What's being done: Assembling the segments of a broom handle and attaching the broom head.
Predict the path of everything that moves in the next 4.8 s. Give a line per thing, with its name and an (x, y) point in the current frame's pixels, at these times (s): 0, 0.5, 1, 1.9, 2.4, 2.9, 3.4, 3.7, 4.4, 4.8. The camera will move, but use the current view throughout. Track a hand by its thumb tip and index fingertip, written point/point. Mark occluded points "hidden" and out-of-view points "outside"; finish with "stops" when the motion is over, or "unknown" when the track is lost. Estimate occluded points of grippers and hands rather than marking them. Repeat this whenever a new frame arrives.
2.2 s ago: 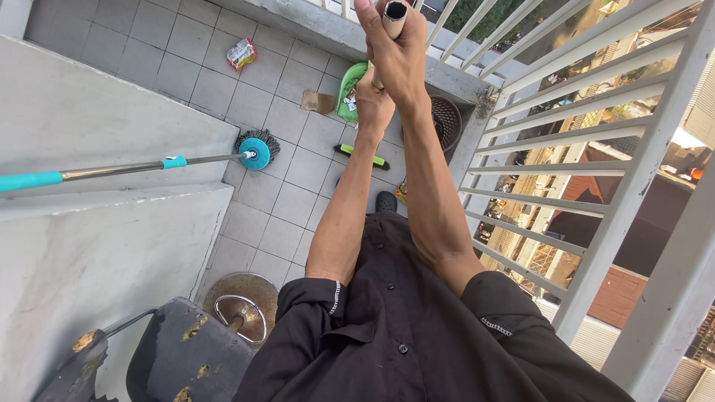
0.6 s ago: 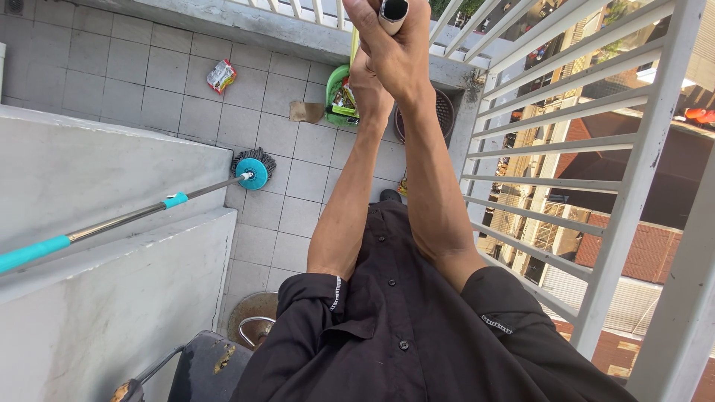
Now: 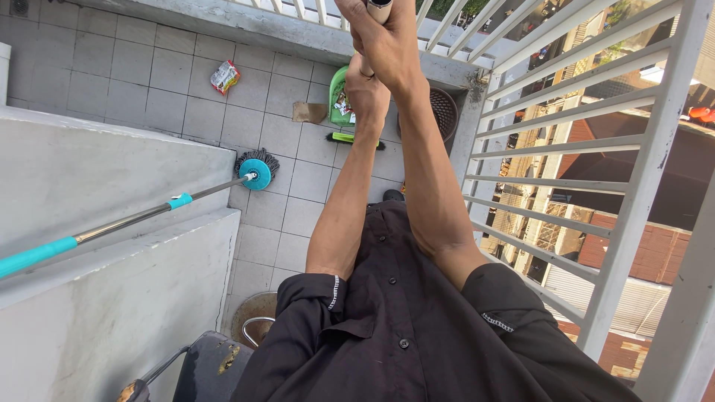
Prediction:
broom with green and black head: (353, 140) (353, 125) (353, 126) (395, 248) (401, 281) (392, 311) (376, 312) (363, 301) (361, 298) (384, 311)
left hand: (388, 57)/(380, 55) (386, 63)/(373, 50) (394, 73)/(381, 61) (424, 166)/(422, 143) (448, 208)/(449, 194) (423, 220)/(450, 211) (452, 271)/(467, 259) (452, 271)/(465, 261) (452, 300)/(468, 294) (472, 299)/(483, 298)
right hand: outside/(345, 18) (337, 20)/(359, 49) (341, 45)/(365, 74) (403, 212)/(415, 199) (428, 218)/(446, 210) (430, 227)/(454, 221) (424, 236)/(445, 237) (398, 234)/(436, 226) (408, 243)/(422, 244) (433, 251)/(440, 251)

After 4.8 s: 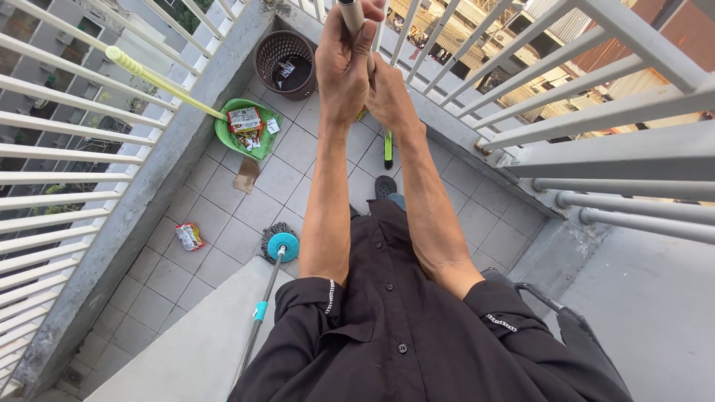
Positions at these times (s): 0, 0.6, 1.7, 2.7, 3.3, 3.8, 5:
broom with green and black head: (388, 145) (400, 115) (382, 127) (305, 36) (265, 38) (230, 48) (259, 154)
crumpled yellow wrapper: (361, 114) (361, 114) (361, 114) (361, 114) (361, 114) (361, 114) (255, 151)
left hand: (372, 31)/(376, 19) (389, 4)/outside (334, 23)/(327, 10) (321, 34)/(318, 20) (264, 33)/(265, 24) (222, 44)/(222, 39) (176, 58)/(172, 45)
right hand: (358, 79)/(360, 71) (359, 63)/(362, 37) (322, 88)/(317, 62) (318, 76)/(324, 64) (294, 74)/(297, 71) (262, 85)/(267, 76) (222, 110)/(220, 78)

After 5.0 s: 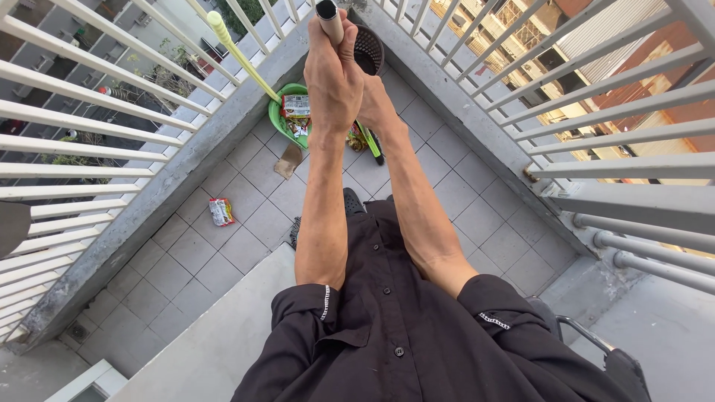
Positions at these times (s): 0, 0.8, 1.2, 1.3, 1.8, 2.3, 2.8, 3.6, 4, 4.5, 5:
broom with green and black head: (372, 143) (410, 163) (420, 172) (417, 171) (390, 160) (343, 140) (302, 129) (271, 119) (267, 118) (269, 122) (293, 130)
crumpled yellow wrapper: (356, 138) (367, 142) (367, 142) (367, 142) (367, 142) (336, 130) (305, 123) hidden hidden hidden (284, 115)
left hand: (349, 33)/(344, 20) (388, 50)/(385, 27) (396, 68)/(394, 49) (393, 66)/(391, 51) (346, 42)/(345, 22) (292, 17)/outside (251, 3)/outside (238, 0)/outside outside (230, 5)/outside (229, 6)/(235, 0)
right hand: (333, 92)/(338, 60) (368, 98)/(371, 91) (378, 107)/(378, 103) (375, 108)/(377, 103) (347, 99)/(348, 89) (311, 83)/(311, 72) (280, 77)/(279, 60) (258, 68)/(259, 49) (257, 66)/(258, 50) (257, 71)/(256, 50) (279, 78)/(268, 59)

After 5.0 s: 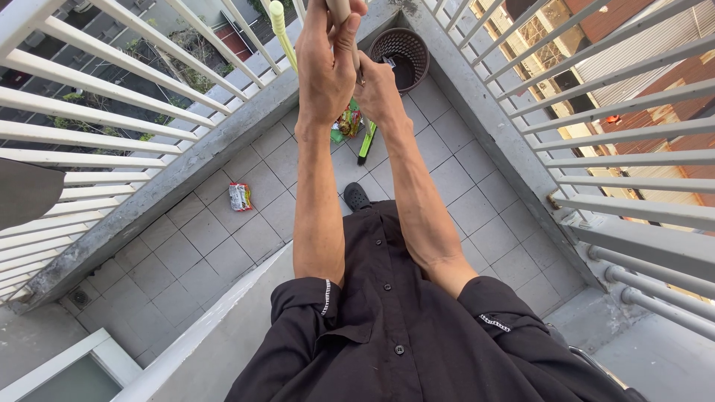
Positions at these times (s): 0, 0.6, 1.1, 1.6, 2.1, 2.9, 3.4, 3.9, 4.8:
broom with green and black head: (368, 141) (360, 138) (345, 128) (344, 124) (345, 125) (395, 151) (395, 150) (366, 138) outside
left hand: (353, 17)/(357, 11) (368, 22)/(368, 17) (365, 16)/(366, 2) (359, 9)/outside (361, 1)/outside (382, 6)/outside (392, 17)/outside (379, 6)/outside (364, 0)/outside
right hand: (351, 82)/(345, 62) (345, 78)/(347, 60) (337, 70)/(340, 54) (333, 66)/(336, 54) (335, 64)/(339, 51) (369, 77)/(368, 62) (376, 82)/(377, 65) (353, 70)/(358, 47) (332, 62)/(338, 49)

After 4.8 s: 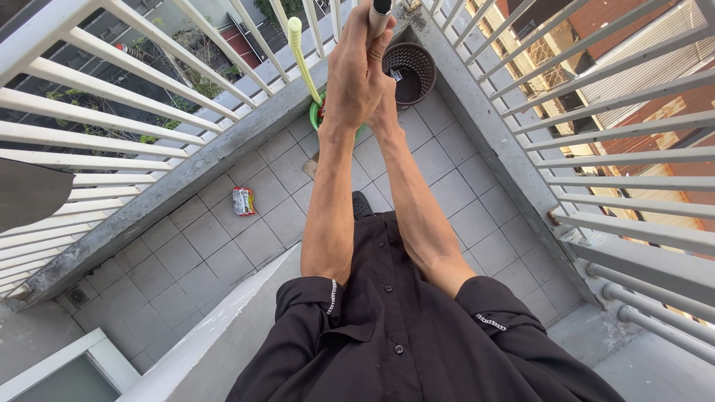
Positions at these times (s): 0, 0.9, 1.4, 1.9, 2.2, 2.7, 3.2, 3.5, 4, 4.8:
broom with green and black head: (378, 22) (368, 15) (370, 150) (411, 171) (432, 187) (432, 221) (388, 247) (273, 152) (218, 174) (112, 233)
left hand: (387, 32)/(386, 10) (377, 23)/(379, 1) (403, 33)/(401, 17) (448, 42)/(437, 26) (448, 68)/(438, 49) (418, 134)/(400, 116) (354, 175)/(328, 160) (297, 187)/(267, 173) (227, 210)/(194, 201) (157, 233)/(115, 234)
right hand: (347, 80)/(353, 67) (343, 78)/(350, 72) (355, 91)/(361, 80) (381, 101)/(385, 84) (388, 115)/(391, 100) (375, 161)/(374, 148) (335, 190)/(335, 178) (292, 194)/(297, 183) (241, 209)/(243, 201) (104, 262)/(93, 251)

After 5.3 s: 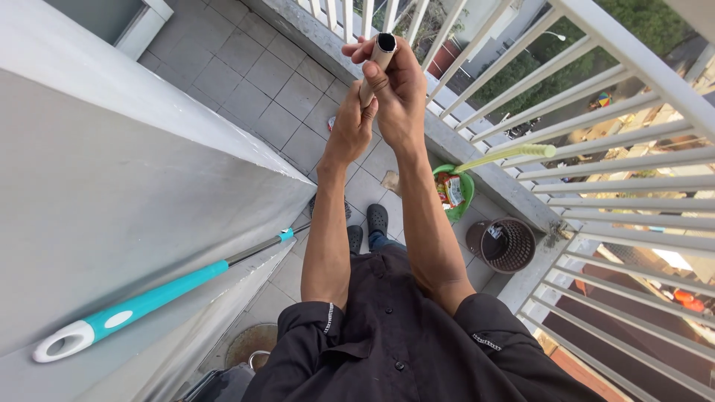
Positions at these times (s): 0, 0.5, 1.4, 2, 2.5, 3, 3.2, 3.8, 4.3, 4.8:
broom with green and black head: (374, 74) (304, 117) (286, 68) (327, 72) (362, 89) (369, 122) (364, 121) (368, 118) (383, 138) (396, 166)
red and white snack packet: (332, 123) hidden hidden (338, 72) hidden hidden hidden hidden (397, 141) hidden
left hand: (375, 96)/(374, 90) (345, 58)/(341, 51) (342, 25)/outside (392, 39)/(388, 28) (418, 70)/(424, 48) (430, 102)/(440, 81) (423, 110)/(438, 87) (432, 122)/(444, 109) (443, 147)/(454, 138) (458, 163)/(469, 159)
right hand: (364, 64)/(365, 52) (326, 19)/(328, 12) outside outside (425, 20)/(432, 16) (433, 71)/(444, 67) (430, 76)/(441, 71) (442, 100)/(452, 97) (460, 129)/(470, 129) (471, 151)/(482, 153)

